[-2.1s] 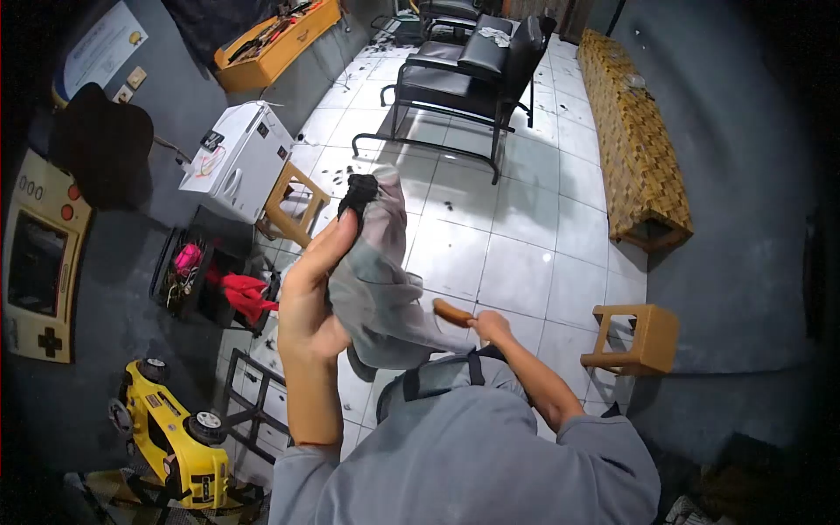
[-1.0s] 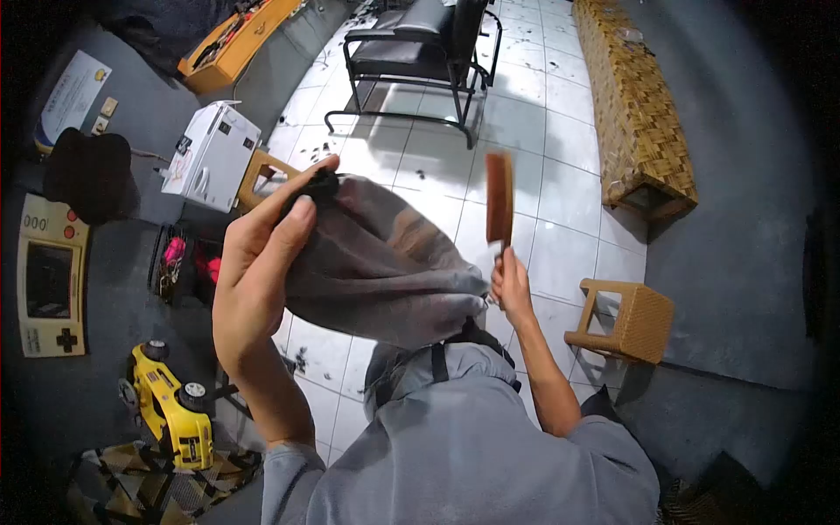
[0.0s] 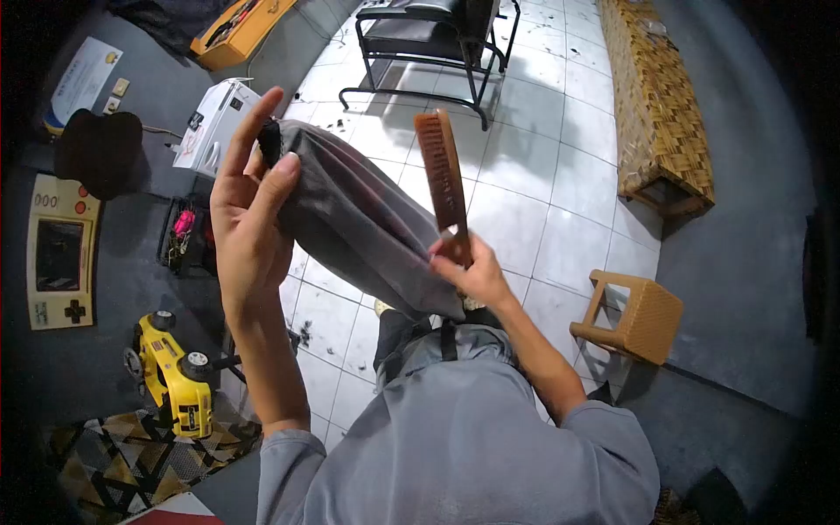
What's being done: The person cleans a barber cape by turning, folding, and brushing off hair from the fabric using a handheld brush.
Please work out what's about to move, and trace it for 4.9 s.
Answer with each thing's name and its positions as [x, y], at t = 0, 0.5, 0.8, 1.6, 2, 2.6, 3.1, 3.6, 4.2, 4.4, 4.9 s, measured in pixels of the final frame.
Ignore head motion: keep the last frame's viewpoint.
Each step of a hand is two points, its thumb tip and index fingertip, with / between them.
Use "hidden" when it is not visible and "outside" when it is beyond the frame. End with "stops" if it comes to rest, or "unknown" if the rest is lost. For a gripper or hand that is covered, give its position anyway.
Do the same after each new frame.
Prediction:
gray patterned barber cape: [361, 220] [359, 210] [349, 232] [347, 230] [380, 242] [334, 251] [408, 248] [302, 259] [311, 261] [310, 263] [338, 281]
wooden hand brush with brown bristles: [444, 184] [466, 159] [399, 239] [403, 237] [474, 220] [474, 198] [472, 169] [506, 276] [438, 266] [476, 280] [413, 260]
left hand: [297, 167]/[280, 105] [281, 182]/[273, 104] [277, 189]/[261, 92] [291, 225]/[265, 103] [312, 238]/[305, 128] [259, 272]/[244, 133] [396, 294]/[405, 168] [187, 266]/[165, 159] [236, 277]/[238, 147] [231, 282]/[234, 159] [300, 228]/[319, 212]
right hand: [437, 261]/[442, 248] [478, 247]/[458, 273] [420, 263]/[419, 257] [432, 272]/[423, 257] [495, 245]/[492, 268] [486, 291]/[494, 296] [481, 239]/[464, 246] [512, 288]/[519, 298] [447, 282]/[448, 276] [482, 286]/[492, 292] [433, 274]/[434, 283]

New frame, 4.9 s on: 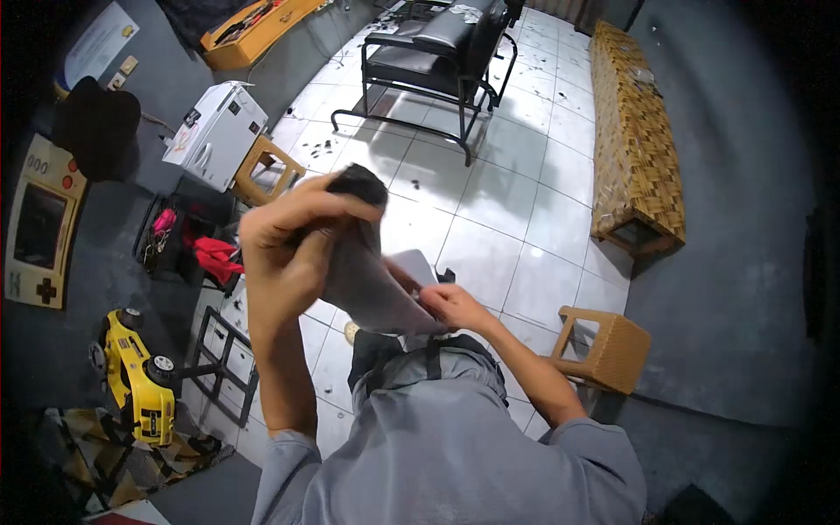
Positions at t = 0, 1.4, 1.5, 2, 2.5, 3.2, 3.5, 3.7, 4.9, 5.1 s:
gray patterned barber cape: [367, 278] [412, 304] [388, 335] [367, 338] [318, 322] [364, 289] [387, 279] [393, 284] [415, 297] [401, 290]
wooden hand brush with brown bristles: [404, 280] [427, 204] [433, 221] [449, 276] [442, 321] [420, 296] [442, 281] [435, 273] [449, 160] [430, 238]
left hand: [335, 224]/[360, 211] [421, 325]/[440, 267] [402, 296]/[422, 270] [345, 270]/[374, 288] [257, 192]/[171, 171] [327, 196]/[315, 174] [324, 210]/[331, 206] [356, 224]/[367, 220] [401, 243]/[413, 255] [394, 209]/[408, 212]
right hand: [423, 294]/[422, 303] [488, 261]/[471, 287] [445, 283]/[448, 306] [463, 278]/[470, 295] [443, 318]/[461, 323] [430, 312]/[432, 310] [455, 302]/[459, 315] [452, 298]/[454, 311] [473, 219]/[464, 219] [447, 292]/[422, 298]

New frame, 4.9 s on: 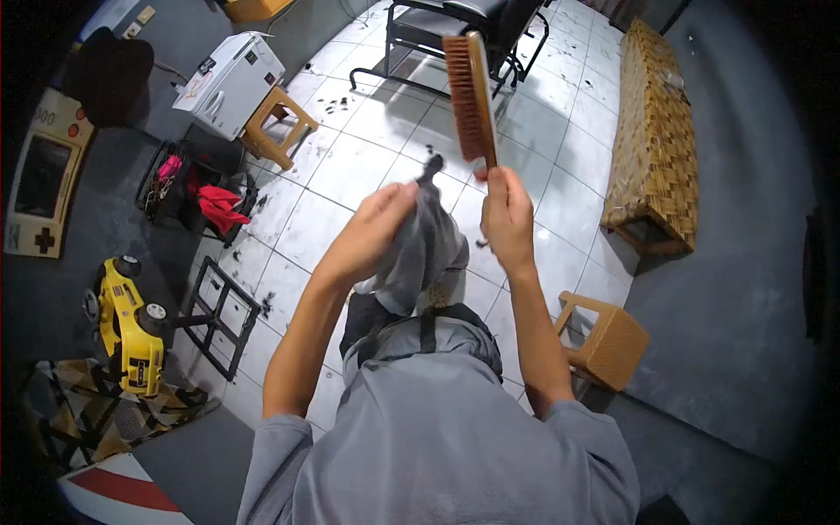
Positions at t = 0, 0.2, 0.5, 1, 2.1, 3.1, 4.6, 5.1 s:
gray patterned barber cape: [423, 249] [410, 237] [399, 200] [409, 201] [366, 210] [309, 256] [248, 327] [181, 329]
wooden hand brush with brown bristles: [474, 112] [444, 192] [474, 279] [430, 224] [472, 230] [383, 193] [293, 233] [395, 310]
left hand: [414, 189]/[425, 204] [412, 148]/[425, 155] [342, 113]/[360, 111] [388, 140]/[381, 119] [319, 193]/[326, 151] [284, 285]/[277, 212] [215, 282]/[232, 271] [129, 279]/[141, 269]
right hand: [493, 175]/[482, 175] [455, 250]/[428, 255] [475, 281]/[480, 291] [437, 242]/[432, 245] [488, 257]/[484, 275] [400, 247]/[391, 273] [310, 300]/[309, 312] [395, 313]/[403, 316]

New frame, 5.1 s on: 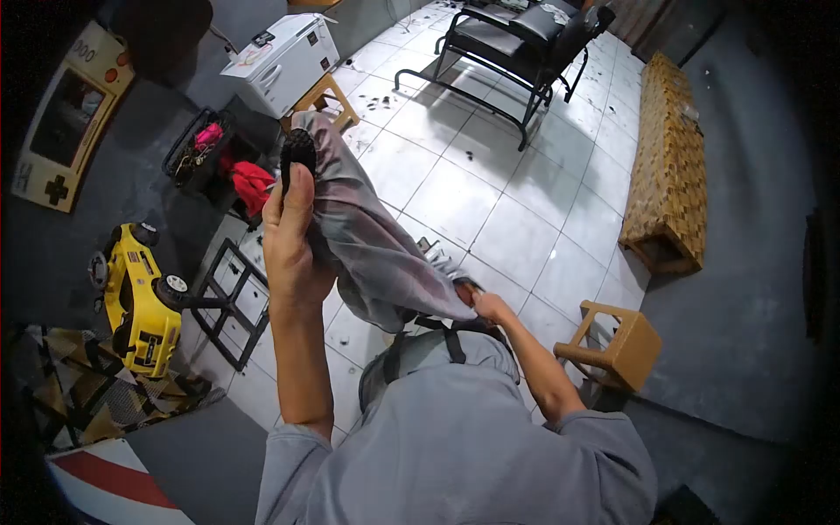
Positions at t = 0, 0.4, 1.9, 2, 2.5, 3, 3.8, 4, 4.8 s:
gray patterned barber cape: [374, 243] [386, 251] [428, 203] [430, 193] [395, 210] [398, 212] [361, 234] [338, 254] [324, 295]
wooden hand brush with brown bristles: [466, 294] [412, 212] [492, 170] [451, 180] [481, 256] [422, 267] [395, 295] [454, 296] [435, 290]
left hand: [300, 162]/[324, 156] [379, 155]/[365, 124] [405, 137]/[407, 132] [416, 130]/[424, 127] [283, 121]/[316, 103] [317, 113]/[331, 98] [287, 222]/[232, 177] [279, 258]/[224, 202] [278, 233]/[220, 206]
right hand: [468, 296]/[472, 301] [438, 260]/[422, 276] [468, 242]/[450, 249] [427, 243]/[412, 235] [487, 273]/[487, 289] [446, 290]/[441, 282] [422, 308]/[424, 306] [466, 310]/[476, 312] [451, 299]/[460, 298]

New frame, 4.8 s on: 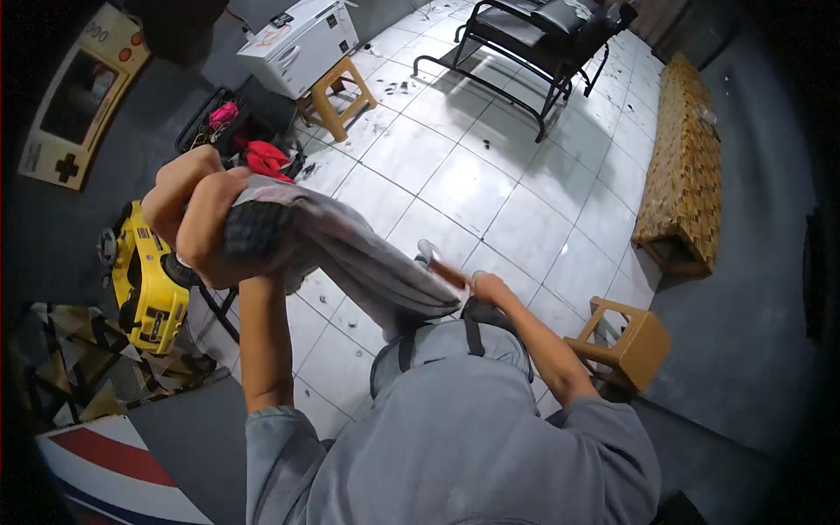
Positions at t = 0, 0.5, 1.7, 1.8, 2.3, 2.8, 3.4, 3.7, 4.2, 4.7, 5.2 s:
gray patterned barber cape: [348, 256] [343, 203] [354, 212] [372, 210] [377, 219] [426, 260] [430, 285] [417, 271] [425, 272] [423, 228] [399, 203]
wooden hand brush with brown bristles: [449, 274] [403, 276] [469, 201] [473, 151] [475, 269] [436, 185] [452, 241] [487, 204] [480, 213] [475, 236] [678, 122]
left hand: [303, 187]/[243, 158] [317, 114]/[300, 89] [249, 86]/[279, 75] [301, 88]/[324, 74] [292, 135]/[304, 107] [414, 249]/[419, 231] [380, 292]/[380, 269] [333, 280]/[336, 250] [339, 258]/[339, 246] [379, 326]/[370, 287] [286, 215]/[245, 215]
right hand: [465, 284]/[473, 284] [418, 281]/[429, 295] [490, 226]/[489, 252] [496, 202]/[484, 228] [478, 286]/[486, 287] [416, 277]/[431, 258] [498, 283]/[504, 271] [524, 255]/[519, 237] [516, 244]/[515, 234] [522, 280]/[512, 264] [585, 182]/[609, 159]

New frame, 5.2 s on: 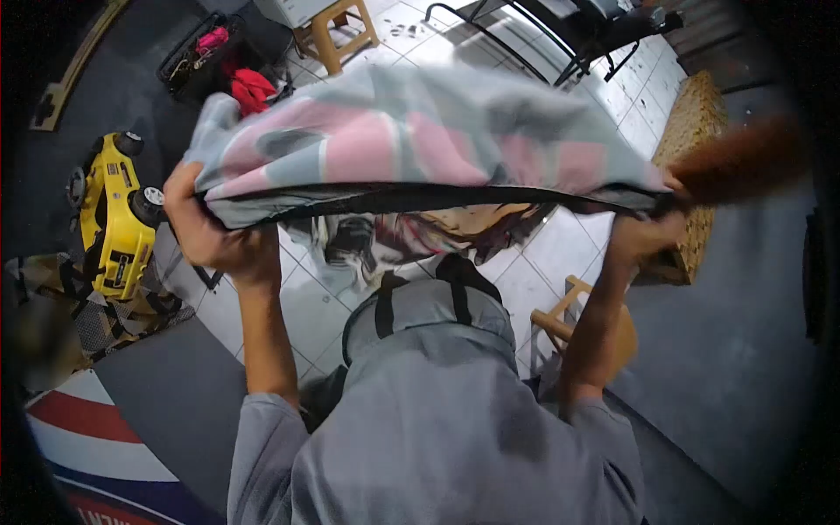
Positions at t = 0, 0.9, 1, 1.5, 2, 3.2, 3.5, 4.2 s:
gray patterned barber cape: [420, 164] [421, 262] [421, 270] [425, 279] [417, 263] [362, 250] [391, 243] [430, 237]
wooden hand brush with brown bristles: [735, 164] [492, 282] [495, 284] [489, 284] [485, 232] [564, 176] [610, 170] [561, 199]
left hand: [267, 163]/[211, 161] [354, 320]/[360, 310] [355, 321]/[360, 326] [364, 344]/[367, 348] [331, 278]/[333, 281] [246, 226]/[244, 219] [250, 226]/[247, 219] [282, 212]/[282, 204]
right hand: [623, 183]/[655, 168] [511, 318]/[507, 316] [505, 312]/[500, 321] [497, 318]/[500, 320] [506, 271]/[507, 269] [558, 253]/[568, 236] [566, 249]/[571, 231] [574, 264]/[583, 254]

